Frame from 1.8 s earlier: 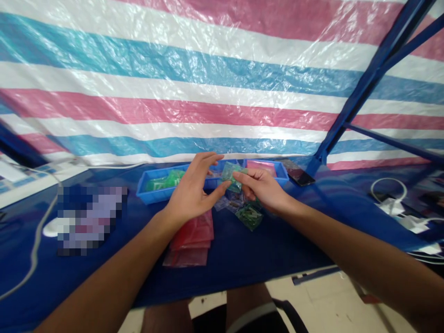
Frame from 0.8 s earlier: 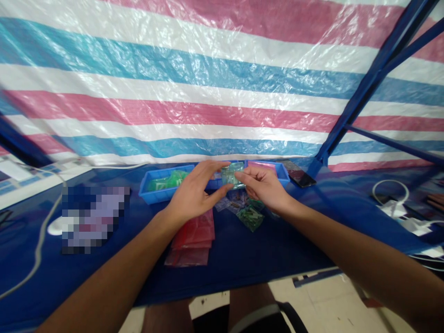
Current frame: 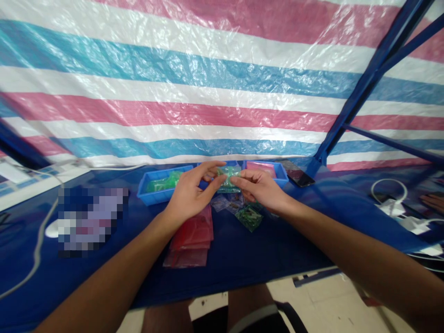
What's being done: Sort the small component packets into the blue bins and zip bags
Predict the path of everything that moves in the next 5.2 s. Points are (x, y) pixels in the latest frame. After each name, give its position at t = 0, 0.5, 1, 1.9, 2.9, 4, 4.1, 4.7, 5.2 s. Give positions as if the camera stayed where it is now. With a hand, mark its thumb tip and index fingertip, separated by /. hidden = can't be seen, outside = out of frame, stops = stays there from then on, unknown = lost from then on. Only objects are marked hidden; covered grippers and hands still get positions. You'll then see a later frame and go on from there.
green component packet: (228, 179) (231, 173) (239, 171) (170, 161) hidden (172, 174) stops
pink zip bag: (195, 226) (195, 226) (195, 226) (195, 226) (192, 226) (227, 174) (231, 171) (225, 173) (228, 174)
left hand: (226, 180)/(226, 167) (224, 176)/(223, 169) (227, 178)/(225, 173) (175, 160)/(175, 154) (211, 170)/(210, 170) (219, 168)/(212, 155) (218, 169)/(213, 157) (224, 174)/(223, 175) (221, 170)/(218, 166)
right hand: (232, 180)/(241, 189) (241, 161)/(246, 179) (237, 173)/(246, 171) (232, 179)/(234, 178) (214, 237)/(207, 239) (232, 177)/(237, 177) (235, 173)/(241, 174) (232, 180)/(231, 177) (235, 175)/(238, 175)

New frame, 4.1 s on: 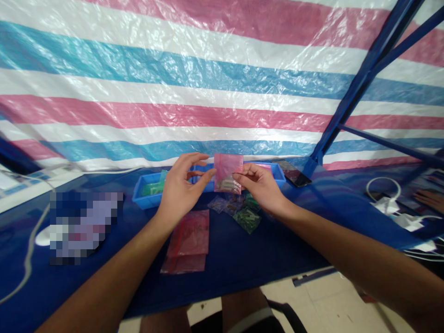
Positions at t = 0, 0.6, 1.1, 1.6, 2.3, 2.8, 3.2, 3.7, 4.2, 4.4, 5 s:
pink zip bag: (228, 173) (222, 175) (226, 176) (228, 175) (226, 174) (236, 171) (221, 174) (243, 161) (260, 157) (260, 165) (260, 168)
left hand: (215, 171)/(209, 159) (221, 176)/(220, 177) (218, 172)/(215, 168) (226, 182)/(226, 176) (220, 173)/(221, 175) (223, 178)/(222, 173) (220, 173)/(219, 177) (222, 174)/(221, 168) (219, 174)/(219, 172) (219, 174)/(219, 173) (220, 173)/(220, 175)
right hand: (232, 175)/(238, 176) (229, 182)/(228, 179) (232, 177)/(235, 177) (234, 172)/(228, 180) (232, 177)/(235, 178) (237, 170)/(245, 174) (237, 169)/(238, 169) (245, 158)/(246, 160) (265, 152)/(262, 151) (266, 161)/(259, 159) (272, 142)/(270, 142)

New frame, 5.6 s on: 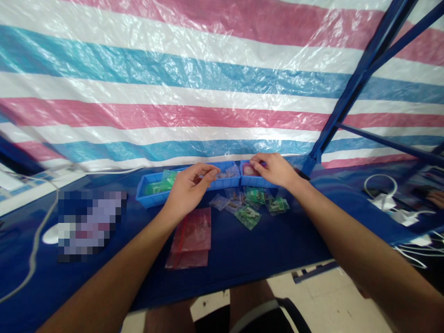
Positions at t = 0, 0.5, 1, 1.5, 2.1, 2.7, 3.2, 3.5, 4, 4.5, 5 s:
pink zip bag: (250, 169) (260, 170) stops
pink zip bag: (193, 230) (193, 230) (192, 231) (206, 207) (225, 189) (232, 176) (221, 174) (223, 175) (229, 170) (222, 174) (226, 177)
left hand: (219, 172)/(219, 173) (208, 169)/(216, 179) (209, 169)/(218, 184) (194, 159)/(219, 177) (224, 176)/(224, 183) (229, 184)/(226, 171) (220, 172)/(220, 170) (222, 173)/(221, 170) (233, 187)/(228, 171) (222, 174)/(223, 172) (223, 175)/(225, 175)
right hand: (253, 163)/(251, 167) (219, 243)/(205, 221) (212, 255)/(204, 241) (224, 195)/(224, 197) (233, 171)/(237, 176) (231, 176)/(235, 176) (227, 181)/(232, 163) (229, 179)/(233, 177) (230, 180)/(232, 176) (233, 173)/(238, 159) (233, 174)/(236, 173)

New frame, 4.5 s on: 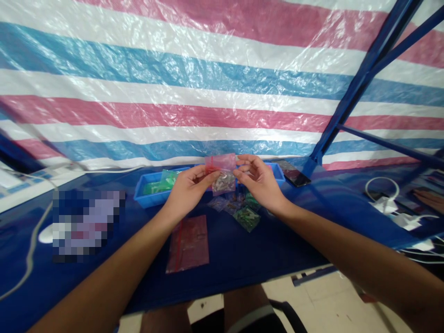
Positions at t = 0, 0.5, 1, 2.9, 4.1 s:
pink zip bag: (222, 175) (226, 177) (227, 178) (265, 159) (249, 170)
left hand: (222, 174)/(223, 172) (223, 176)/(225, 175) (223, 176)/(221, 171) (216, 167)/(221, 172) (215, 168)/(223, 175)
right hand: (233, 173)/(239, 160) (233, 174)/(237, 174) (232, 176)/(235, 177) (272, 149)/(266, 140) (251, 164)/(242, 159)

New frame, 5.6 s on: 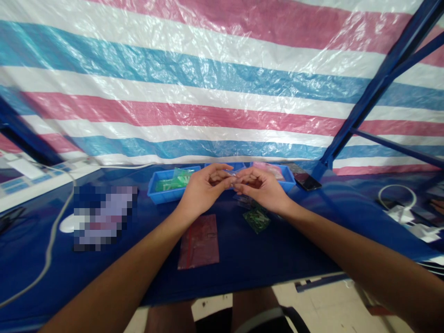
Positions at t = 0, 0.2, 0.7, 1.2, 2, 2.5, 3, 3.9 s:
clear component packet: (234, 180) (236, 176) (237, 175) stops
green component packet: (288, 211) (288, 211) (288, 211) (288, 211) (288, 211) (288, 211) (283, 209) (226, 221)
left hand: (238, 180)/(234, 171) (238, 181)/(234, 170) (238, 188)/(235, 165) (233, 175)/(234, 173) (238, 184)/(237, 175) (224, 172)/(221, 155) (227, 178)/(230, 163) (232, 184)/(236, 172)
right hand: (236, 189)/(238, 180) (239, 183)/(241, 176) (241, 178)/(243, 167) (240, 179)/(239, 177) (242, 179)/(237, 183) (247, 171)/(243, 166) (273, 218)/(268, 193) (242, 206)/(235, 205)

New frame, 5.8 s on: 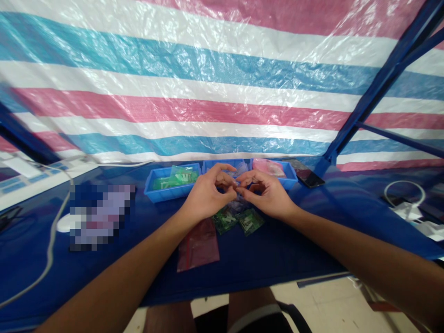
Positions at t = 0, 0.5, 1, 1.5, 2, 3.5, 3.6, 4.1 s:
clear component packet: (239, 183) (236, 178) (240, 176) (238, 181) (243, 176) (239, 169) stops
left hand: (235, 192)/(237, 173) (238, 178)/(233, 166) (241, 186)/(237, 164) (238, 177)/(239, 166) (239, 185)/(242, 172) (221, 172)/(225, 166) stops
right hand: (237, 190)/(238, 183) (246, 187)/(234, 180) (243, 179)/(241, 181) (244, 186)/(238, 181) (245, 179)/(243, 166) (230, 219)/(218, 214) (228, 225)/(217, 214) (228, 217)/(221, 210)

